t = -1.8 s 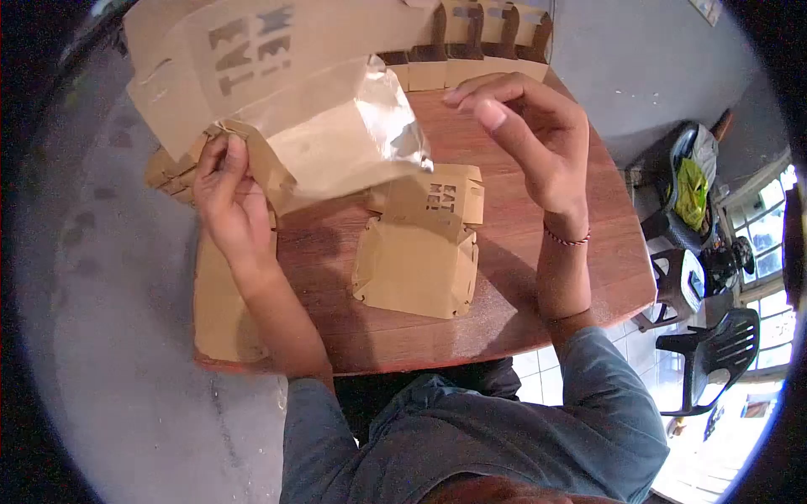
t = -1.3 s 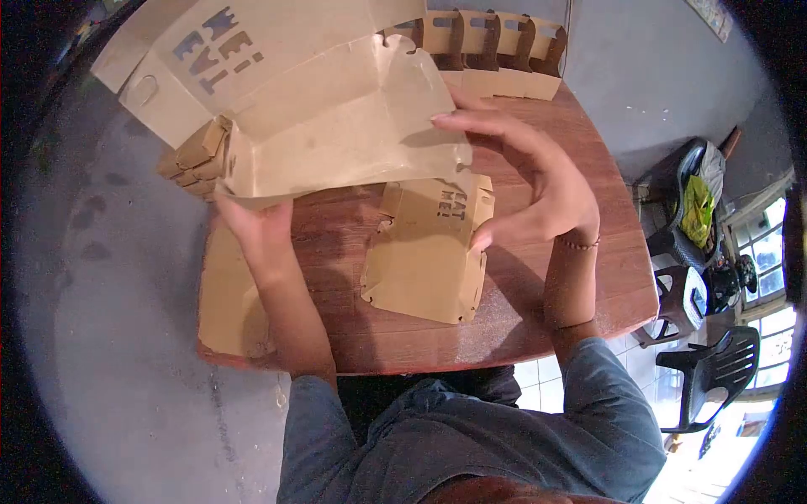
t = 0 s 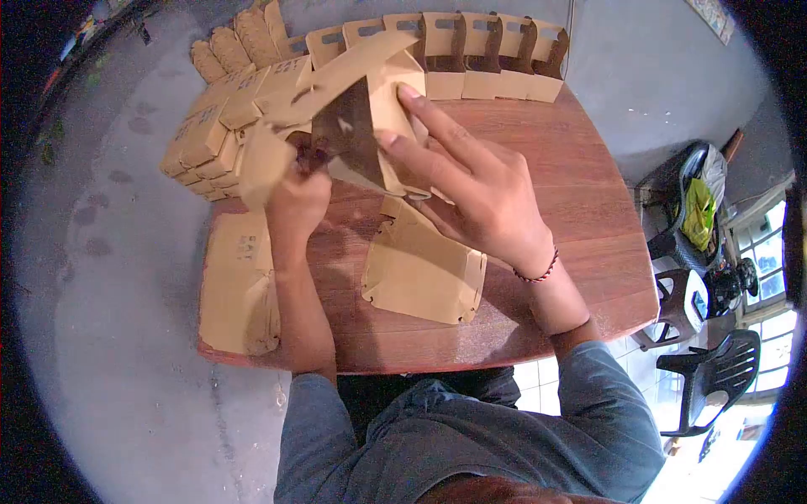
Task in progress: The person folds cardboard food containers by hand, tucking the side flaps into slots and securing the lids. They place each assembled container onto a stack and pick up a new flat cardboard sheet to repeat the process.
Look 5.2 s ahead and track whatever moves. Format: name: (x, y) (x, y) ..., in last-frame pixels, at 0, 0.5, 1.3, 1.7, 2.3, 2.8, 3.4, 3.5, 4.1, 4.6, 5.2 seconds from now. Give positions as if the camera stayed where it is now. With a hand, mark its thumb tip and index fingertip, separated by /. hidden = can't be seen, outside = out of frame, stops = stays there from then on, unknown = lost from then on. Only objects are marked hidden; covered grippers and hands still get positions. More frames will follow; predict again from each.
brown cardboard "EAT ME!" food container: (347, 123) (351, 129) (340, 122) (341, 120) (325, 124) (357, 122) (377, 178) (377, 184) (376, 188) (379, 176) (370, 156)
left hand: (317, 164)/(313, 145) (360, 150)/(356, 156) (373, 160)/(374, 147) (372, 162)/(377, 152) (353, 158)/(355, 134) (378, 179)/(375, 156) (382, 160)/(387, 151) (371, 156)/(375, 152) (382, 173)/(384, 176) (392, 177)/(386, 184) (422, 188)/(403, 162)
right hand: (423, 191)/(392, 140) (417, 183)/(402, 159) (399, 175)/(406, 164) (401, 170)/(406, 164) (376, 195)/(366, 144) (416, 150)/(422, 90) (415, 155)/(415, 137) (404, 160)/(404, 144) (420, 195)/(418, 183) (416, 186)/(424, 159) (420, 199)/(453, 182)

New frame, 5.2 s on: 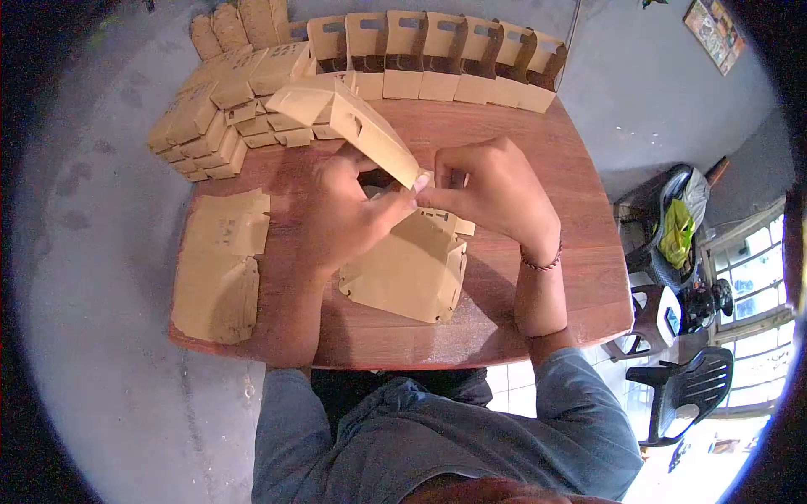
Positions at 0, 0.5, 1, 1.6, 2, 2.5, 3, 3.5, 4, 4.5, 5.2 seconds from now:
brown cardboard "EAT ME!" food container: (368, 145) (388, 145) (381, 133) (349, 150) (376, 198) (372, 215) (378, 215) (380, 220) (379, 212) (388, 198) (393, 212)
left hand: (417, 181)/(400, 154) (424, 189)/(407, 145) (252, 104)/(283, 76) (346, 132)/(349, 104) (356, 149)/(359, 118) (371, 154)/(380, 124) (380, 165)/(388, 135) (387, 174)/(390, 137) (401, 173)/(396, 121) (382, 157)/(404, 122) (393, 169)/(376, 130)
right hand: (414, 193)/(446, 179) (422, 206)/(440, 203) (419, 200)/(437, 196) (381, 198)/(410, 171) (410, 160)/(415, 152) (409, 158)/(416, 160) (408, 165)/(421, 164) (410, 168)/(422, 166) (416, 160)/(420, 163) (414, 163)/(424, 164) (387, 161)/(407, 131)

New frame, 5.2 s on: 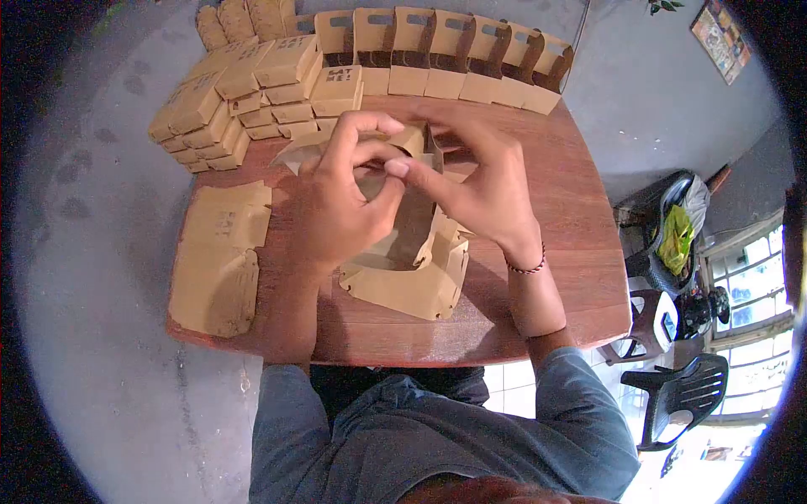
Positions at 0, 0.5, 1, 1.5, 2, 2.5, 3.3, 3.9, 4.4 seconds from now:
brown cardboard "EAT ME!" food container: (401, 208) (398, 219) (405, 165) (395, 173) (391, 176) (405, 187) (407, 191) (410, 197) (414, 189)
left hand: (402, 164)/(386, 125) (395, 172)/(384, 125) (304, 140)/(253, 106) (300, 111)/(307, 106) (350, 117)/(350, 111) (391, 138)/(379, 127) (387, 143)/(374, 135) (391, 148)/(375, 143) (384, 140)/(383, 131)
right hand: (397, 156)/(417, 126) (407, 161)/(418, 132) (510, 98)/(503, 85) (494, 102)/(482, 83) (444, 119)/(433, 149) (470, 118)/(457, 131) (415, 136)/(410, 140) (416, 150)/(414, 149) (411, 156)/(413, 147)

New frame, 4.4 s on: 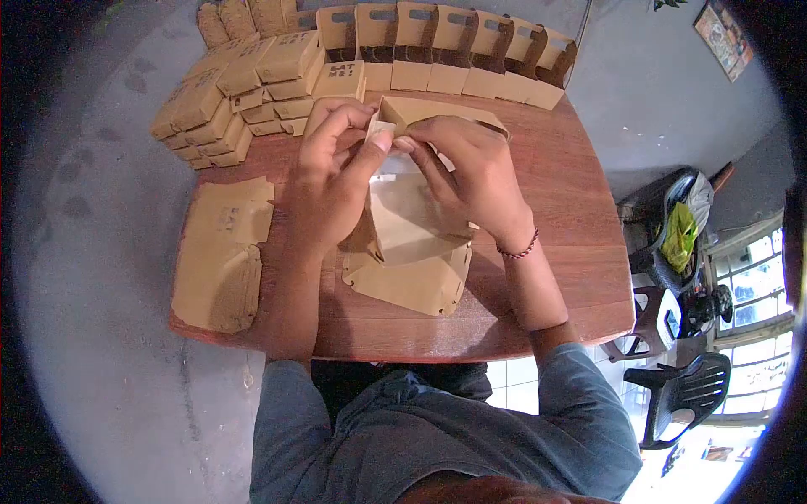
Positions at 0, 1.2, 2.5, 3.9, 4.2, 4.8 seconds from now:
brown cardboard "EAT ME!" food container: (416, 183) (404, 197) (429, 179) (430, 120) (414, 118) (373, 121)
left hand: (386, 133)/(385, 124) (404, 152)/(398, 107) (393, 138)/(383, 113) (291, 211)/(312, 66) (325, 193)/(321, 66) (324, 112)/(289, 66)
right hand: (413, 150)/(415, 140) (396, 153)/(397, 149) (411, 125)/(397, 134) (530, 83)/(519, 57) (534, 84)/(527, 57) (414, 163)/(450, 86)

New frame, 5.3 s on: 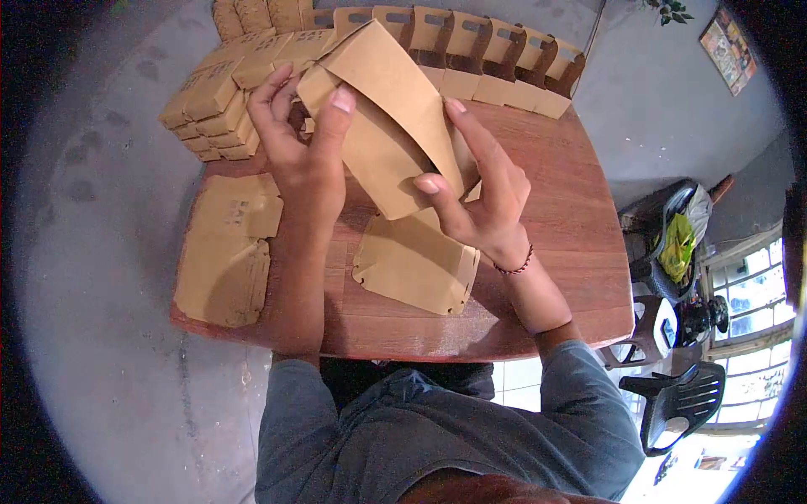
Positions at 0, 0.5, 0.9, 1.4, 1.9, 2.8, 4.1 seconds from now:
brown cardboard "EAT ME!" food container: (385, 120) (368, 123) (395, 116) (406, 116) (388, 94) (351, 67) (353, 65)
brown cardboard "EAT ME!" food container: (416, 252) (416, 252) (416, 252) (416, 252) (416, 252) (416, 252) (437, 231)
left hand: (346, 89)/(288, 68) (320, 95)/(278, 74) (390, 95)/(361, 81) (392, 103)/(390, 77) (318, 145)/(296, 119) (295, 173)/(281, 112) (419, 300)/(455, 269)
right hand: (411, 179)/(454, 103) (377, 211)/(421, 112) (401, 175)/(430, 98) (430, 120)/(435, 94) (407, 94)/(404, 96) (354, 64)/(374, 82) (470, 178)/(470, 170)

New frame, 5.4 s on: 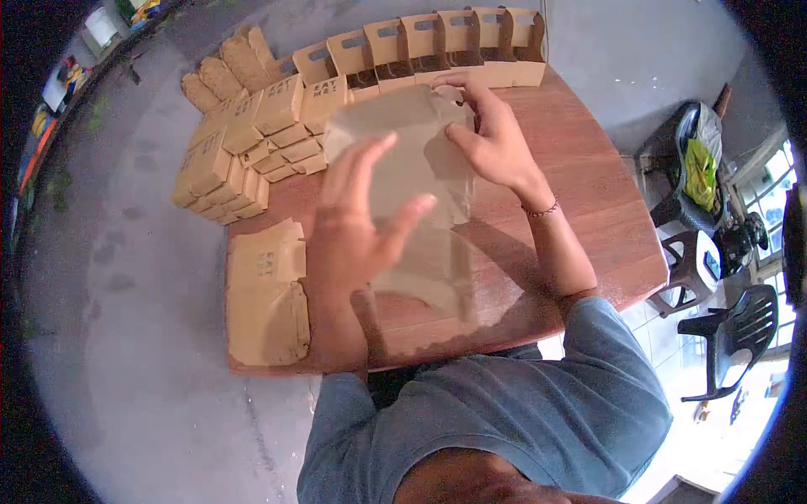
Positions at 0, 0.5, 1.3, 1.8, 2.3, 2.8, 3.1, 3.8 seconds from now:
brown cardboard "EAT ME!" food container: (410, 195) (407, 118) (391, 208) (385, 223) (388, 233) (389, 239) stops
left hand: (421, 191)/(385, 133) (403, 181)/(407, 151) (380, 178)/(374, 160) (375, 179)/(372, 169) (387, 183)/(392, 177) (398, 189)/(398, 189) (398, 193)/(398, 191) (400, 197)/(399, 193)
right hand: (452, 124)/(441, 82) (408, 148)/(425, 79) (407, 152)/(406, 101) (407, 192)/(385, 149) (423, 195)/(407, 176) (427, 196)/(421, 185) (429, 198)/(421, 189) (434, 203)/(413, 165)

